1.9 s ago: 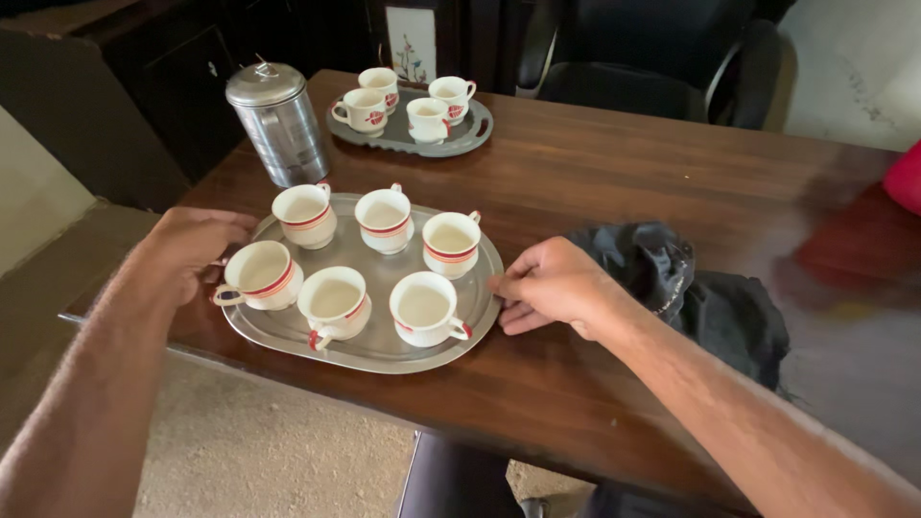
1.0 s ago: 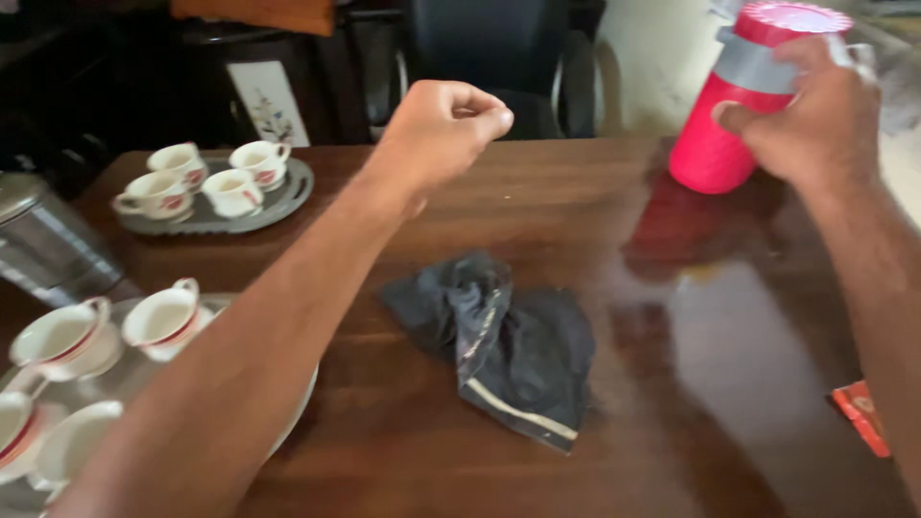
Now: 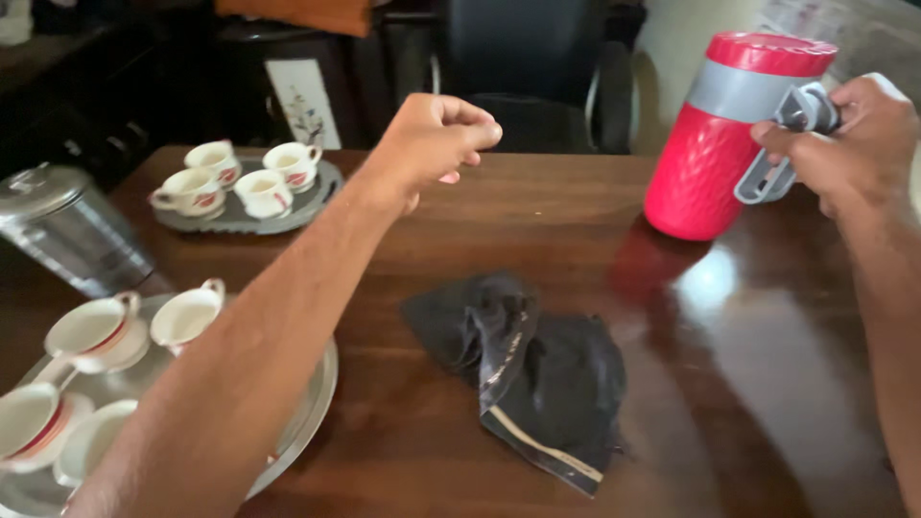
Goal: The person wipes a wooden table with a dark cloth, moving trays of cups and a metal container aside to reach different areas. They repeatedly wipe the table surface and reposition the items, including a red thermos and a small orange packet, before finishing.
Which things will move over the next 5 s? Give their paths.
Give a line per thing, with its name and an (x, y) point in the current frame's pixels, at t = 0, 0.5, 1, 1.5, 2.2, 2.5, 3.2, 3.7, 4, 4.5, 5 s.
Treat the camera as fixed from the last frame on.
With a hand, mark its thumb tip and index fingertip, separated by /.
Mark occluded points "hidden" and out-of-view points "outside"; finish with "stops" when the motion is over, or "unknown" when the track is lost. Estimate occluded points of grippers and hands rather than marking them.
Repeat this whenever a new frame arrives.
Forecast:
red thermos jug with grey handle: (728, 137) (382, 160) (352, 189) stops
dark cloth: (527, 371) (527, 371) (527, 371) (526, 433) (621, 457) (589, 266) (527, 257) (627, 203) (738, 230) (528, 376) (661, 399)
left hand: (494, 130)/(490, 133) (343, 101)/(323, 108) (294, 122)/(224, 119) (426, 263)/(367, 191) (567, 296)/(535, 276) (571, 268)/(535, 233) (493, 240)/(465, 223) (499, 239)/(473, 223) (514, 249)/(499, 224) (611, 243)/(623, 224) (619, 270)/(619, 249)
right hand: (763, 130)/(810, 118) (412, 162)/(445, 135) (408, 261)/(417, 197) (439, 435)/(401, 387) (552, 456)/(516, 425) (548, 263)/(526, 236) (480, 267)/(457, 228) (590, 178)/(591, 154) (703, 201)/(717, 180) (474, 369)/(462, 328) (598, 349)/(610, 301)

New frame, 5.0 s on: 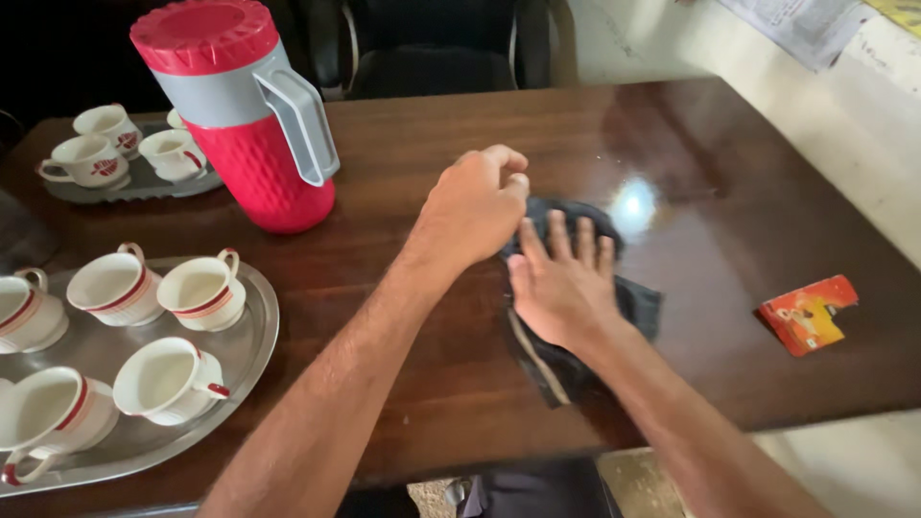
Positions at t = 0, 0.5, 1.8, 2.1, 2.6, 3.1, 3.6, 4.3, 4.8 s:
dark cloth: (573, 299) (466, 382) (530, 359) (529, 359) (637, 317) (531, 371) (759, 363) (641, 330) (725, 246)
small orange packet: (809, 315) (809, 315) (809, 315) (834, 365) (625, 181) (415, 268) (397, 290) stops
left hand: (516, 180)/(519, 164) (501, 209)/(483, 221) (795, 335)/(738, 266) (811, 377)/(785, 349) (581, 199)/(576, 192) (406, 269)/(382, 247) (477, 276)/(452, 228) (561, 216)/(546, 202) (586, 217)/(556, 177)
right hand: (515, 262)/(525, 220) (397, 356)/(388, 306) (478, 365)/(478, 302) (484, 357)/(482, 304) (586, 280)/(590, 246) (472, 365)/(470, 307) (712, 323)/(716, 279) (574, 317)/(566, 276) (680, 213)/(695, 178)

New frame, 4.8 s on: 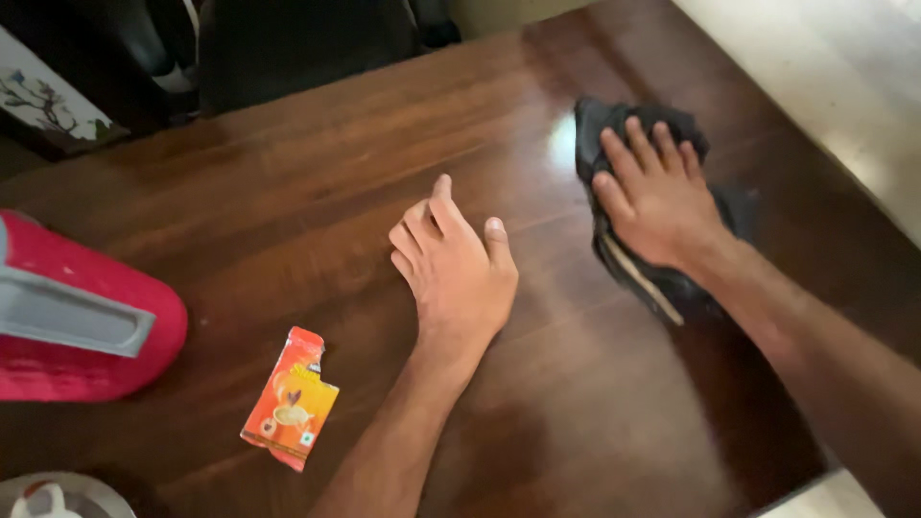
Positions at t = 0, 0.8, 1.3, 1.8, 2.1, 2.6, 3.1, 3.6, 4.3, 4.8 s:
dark cloth: (656, 207) (422, 147) (518, 96) (637, 161) (505, 151) (635, 74) (740, 204) (653, 252) (552, 74) (655, 75)
left hand: (492, 225)/(444, 182) (363, 132)/(349, 118) (372, 143)/(327, 126) (396, 132)/(349, 110) (395, 134)/(354, 114) (391, 135)/(351, 116) (413, 127)/(359, 110) (417, 143)/(375, 110) (444, 147)/(387, 107) (441, 143)/(390, 106)
right hand: (600, 182)/(609, 132) (374, 152)/(355, 111) (467, 62)/(477, 35) (583, 133)/(607, 89) (452, 131)/(452, 89) (587, 45)/(609, 17) (697, 163)/(724, 120) (595, 227)/(606, 175) (499, 53)/(506, 19) (603, 49)/(621, 13)

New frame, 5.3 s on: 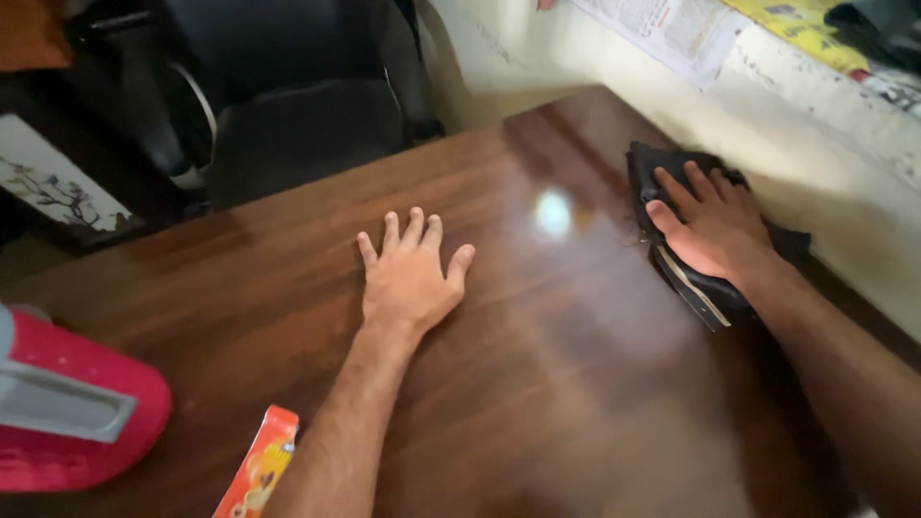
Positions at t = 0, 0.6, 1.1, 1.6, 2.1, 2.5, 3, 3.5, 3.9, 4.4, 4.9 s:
dark cloth: (708, 233) (578, 343) (862, 374) (600, 507) (783, 372) (662, 283) (580, 370) (693, 262) (669, 185) (582, 138) (446, 206)
left hand: (468, 250)/(430, 213) (507, 262)/(465, 248) (557, 306)/(476, 271) (597, 328)/(523, 292) (554, 335)/(504, 292) (495, 336)/(472, 294) (476, 340)/(445, 297) (491, 326)/(438, 284) (471, 294)/(415, 256) (459, 283)/(413, 250) (401, 263)/(372, 235)
right hand: (651, 207)/(660, 168) (522, 329)/(519, 272) (815, 330)/(848, 290) outside/(519, 491) (711, 342)/(717, 284) (605, 264)/(621, 215) (517, 374)/(499, 315) (639, 244)/(650, 198) (611, 175)/(624, 138) (534, 128)/(545, 98) (392, 220)/(388, 176)

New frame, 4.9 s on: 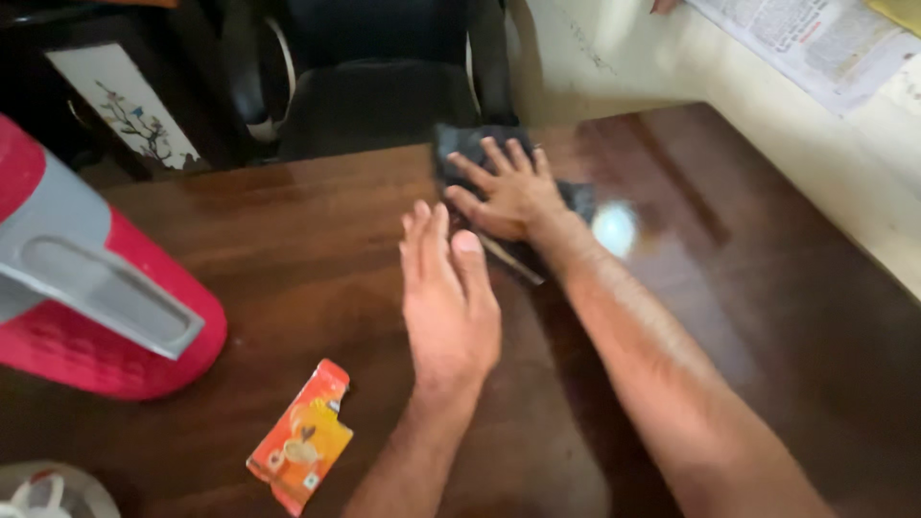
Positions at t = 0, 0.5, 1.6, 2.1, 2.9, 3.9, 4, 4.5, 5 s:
red thermos jug with grey handle: (86, 279) (86, 279) (86, 279) (86, 279) (86, 279) (419, 180) (480, 175) (581, 186) (628, 201)
dark cloth: (507, 196) (570, 232) (545, 497) (740, 421) outside outside outside (402, 477) (317, 146)
left hand: (469, 239)/(439, 206) (515, 260)/(475, 226) (421, 341)/(390, 299) (332, 366)/(330, 326) outside (398, 451)/(350, 388) outside/(381, 421) (406, 468)/(379, 428) (293, 137)/(276, 102)
right hand: (450, 199)/(453, 154) (511, 235)/(519, 177) outside/(429, 441) (690, 424)/(669, 351) (181, 380)/(199, 271) (464, 225)/(494, 209) (523, 227)/(549, 218) (636, 244)/(640, 217) (695, 266)/(721, 234)

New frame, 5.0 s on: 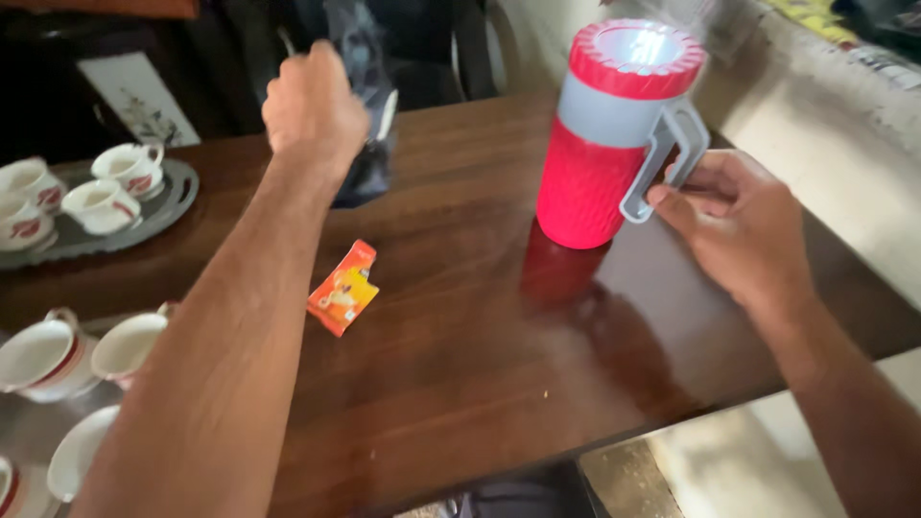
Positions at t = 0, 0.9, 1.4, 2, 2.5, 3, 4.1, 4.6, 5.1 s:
red thermos jug with grey handle: (607, 137) (591, 149) (591, 149) (591, 149) (591, 149) (591, 149) (567, 122) (534, 131) (534, 131)
dark cloth: (360, 109) (313, 191) (313, 191) (313, 191) (313, 191) (313, 191) (313, 191) (313, 191) (277, 217)
small orange packet: (344, 291) (252, 264) (242, 272) (242, 272) (242, 272) (242, 272) (242, 272) (242, 272) (233, 310)
oval steel tray with six cups: (65, 417) (65, 417) (27, 466) (91, 438) (329, 351) (395, 346) (446, 326) (447, 333) (447, 333)
left hand: (343, 99)/(330, 72) (186, 207)/(138, 165) outside outside (99, 388)/(123, 387) (224, 367)/(234, 359) (290, 354)/(299, 351) (293, 252)/(259, 186) (251, 281)/(254, 253)
right hand: (660, 184)/(681, 160) (263, 305)/(251, 272) (182, 388)/(189, 344) (244, 373)/(236, 338) (450, 302)/(438, 275) (563, 264)/(599, 282) (580, 142)/(635, 137) (449, 169)/(452, 136) (301, 249)/(287, 213)

